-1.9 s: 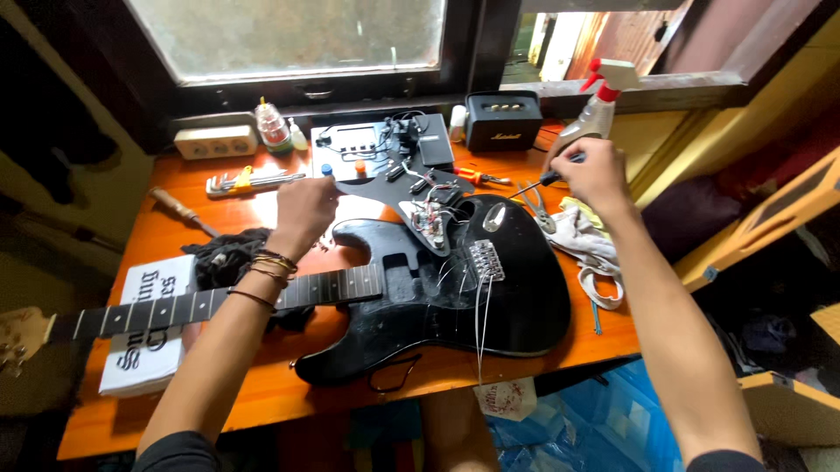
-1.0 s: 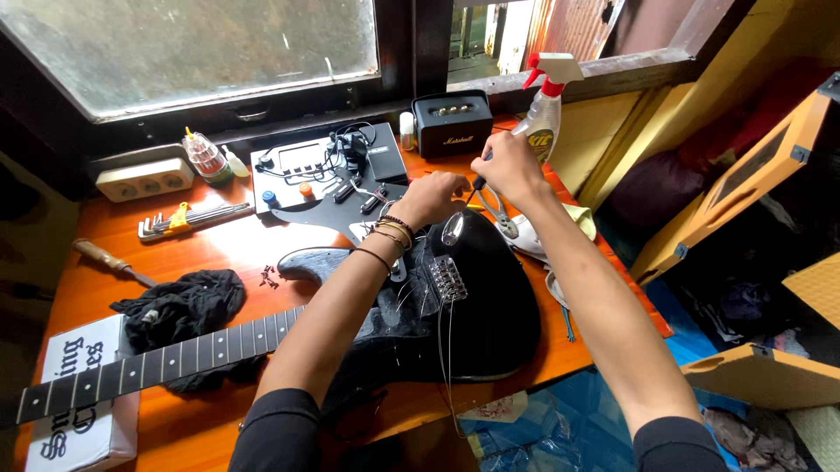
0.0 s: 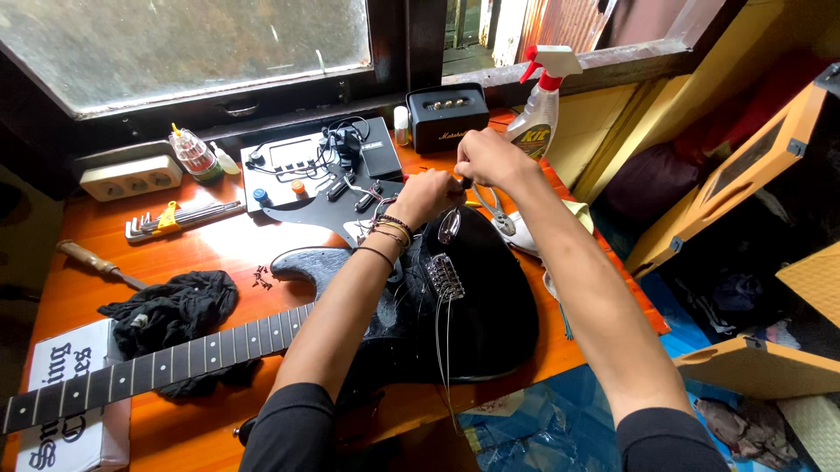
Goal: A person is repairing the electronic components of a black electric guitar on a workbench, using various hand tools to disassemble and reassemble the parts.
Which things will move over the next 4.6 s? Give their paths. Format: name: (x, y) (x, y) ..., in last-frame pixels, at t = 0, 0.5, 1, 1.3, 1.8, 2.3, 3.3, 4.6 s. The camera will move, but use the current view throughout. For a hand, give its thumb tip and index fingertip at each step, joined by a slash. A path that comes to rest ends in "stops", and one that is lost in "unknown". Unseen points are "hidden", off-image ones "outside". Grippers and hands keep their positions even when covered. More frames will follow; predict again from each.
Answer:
right hand: (462, 170)/(462, 181) (453, 157)/(483, 175) (456, 178)/(455, 172) (461, 174)/(463, 172) (471, 181)/(469, 179) (466, 183)/(469, 175) (457, 163)/(477, 166) (461, 169)/(466, 171)

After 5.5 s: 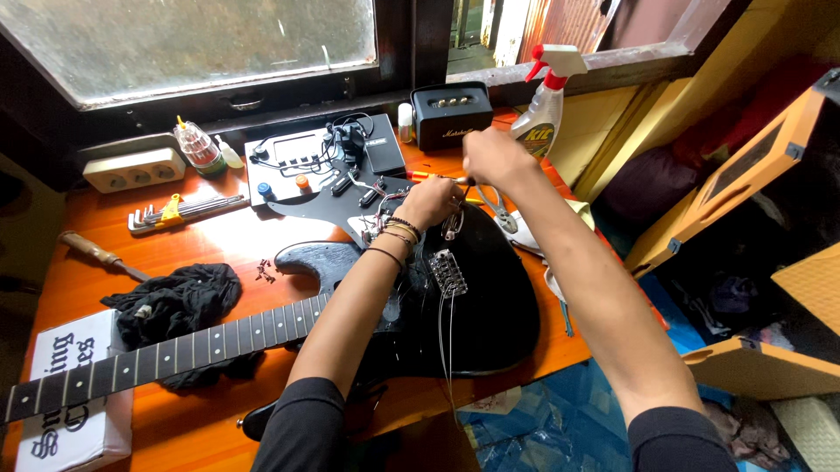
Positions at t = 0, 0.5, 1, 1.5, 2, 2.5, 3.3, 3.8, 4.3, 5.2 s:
black-handled screwdriver: (469, 182) (470, 179) (466, 181) (465, 182) (467, 182) (466, 182) (466, 179) (469, 169) (525, 139) (528, 288)
left hand: (460, 210)/(465, 203) (464, 209)/(460, 203) (461, 207)/(453, 203) (465, 206)/(453, 202) (462, 206)/(455, 204) (463, 206)/(455, 203) (464, 208)/(455, 203) (463, 198)/(454, 200) (372, 176)/(375, 167) (254, 284)/(258, 275)
right hand: (467, 164)/(476, 166) (463, 173)/(459, 161) (454, 163)/(472, 163) (456, 161)/(471, 159) (474, 155)/(476, 159) (462, 157)/(469, 162) (460, 156)/(468, 166) (469, 144)/(468, 150) (551, 119)/(549, 114) (536, 299)/(547, 298)

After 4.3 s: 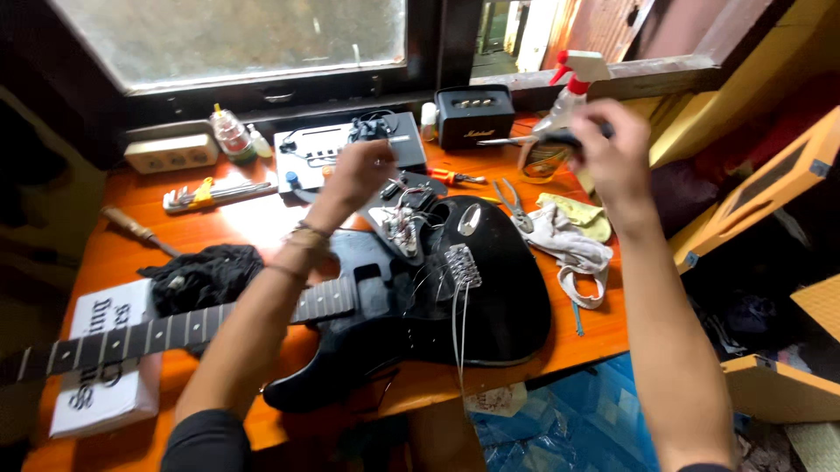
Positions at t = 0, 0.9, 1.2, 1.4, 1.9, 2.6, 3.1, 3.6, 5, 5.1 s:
black-handled screwdriver: (545, 138) (537, 287) (535, 288) (537, 291) (539, 294) (573, 277) (535, 245) (530, 246) (529, 240) (541, 232)
black pickguard with pickups and wiring: (395, 210) (395, 210) (395, 210) (395, 210) (395, 210) (380, 205) (385, 204) (379, 205) (376, 218) (377, 218)
left hand: (396, 168)/(399, 160) (278, 265)/(282, 257) (288, 269)/(289, 260) (288, 269)/(291, 261) (267, 246)/(265, 273) (314, 179)/(304, 202) (334, 179)/(334, 187) (323, 189)/(330, 184) (316, 211)/(317, 213) (318, 212)/(319, 211)
right hand: (570, 120)/(569, 115) (547, 295)/(557, 295) (544, 298)/(554, 299) (544, 299)/(555, 300) (550, 301)/(559, 303) (581, 283)/(589, 281) (542, 254)/(548, 250) (540, 256)/(542, 253) (538, 245)/(541, 241) (546, 233)/(548, 228)

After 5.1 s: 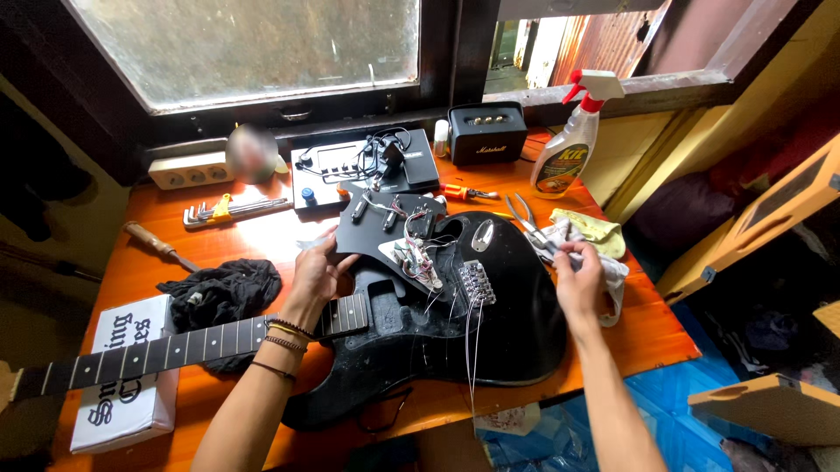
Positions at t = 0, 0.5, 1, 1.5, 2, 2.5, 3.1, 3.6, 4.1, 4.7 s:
black pickguard with pickups and wiring: (391, 236) (392, 233) (392, 232) (394, 230) (394, 232) (394, 231) (394, 232) (389, 231) (383, 229) (377, 226)
right hand: (559, 252)/(561, 247) (551, 258)/(554, 245) (473, 257)/(487, 221) (476, 254)/(483, 225) (474, 256)/(480, 223) (467, 263)/(480, 233) (485, 231)/(482, 227) (478, 219)/(483, 226) (478, 241)/(483, 239) (483, 242)/(486, 243)

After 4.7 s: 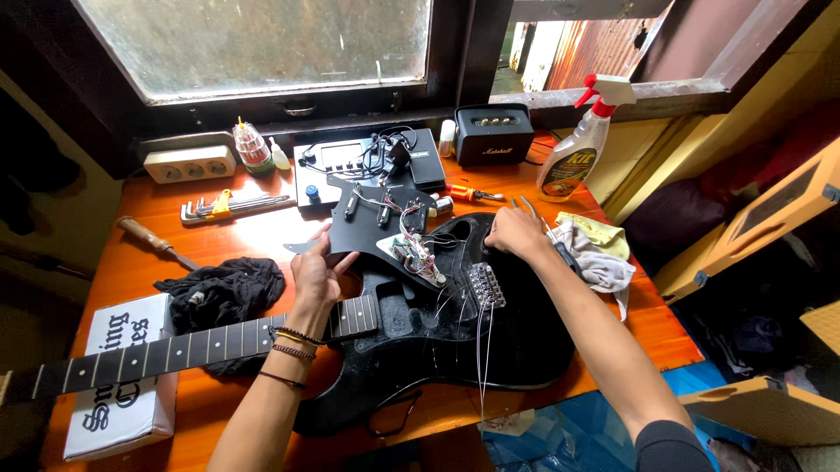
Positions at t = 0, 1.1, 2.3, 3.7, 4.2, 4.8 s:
right hand: (489, 243)/(491, 244) (460, 243)/(458, 241) (447, 235)/(452, 238) (478, 249)/(487, 220) (487, 256)/(486, 218) (483, 261)/(483, 228)

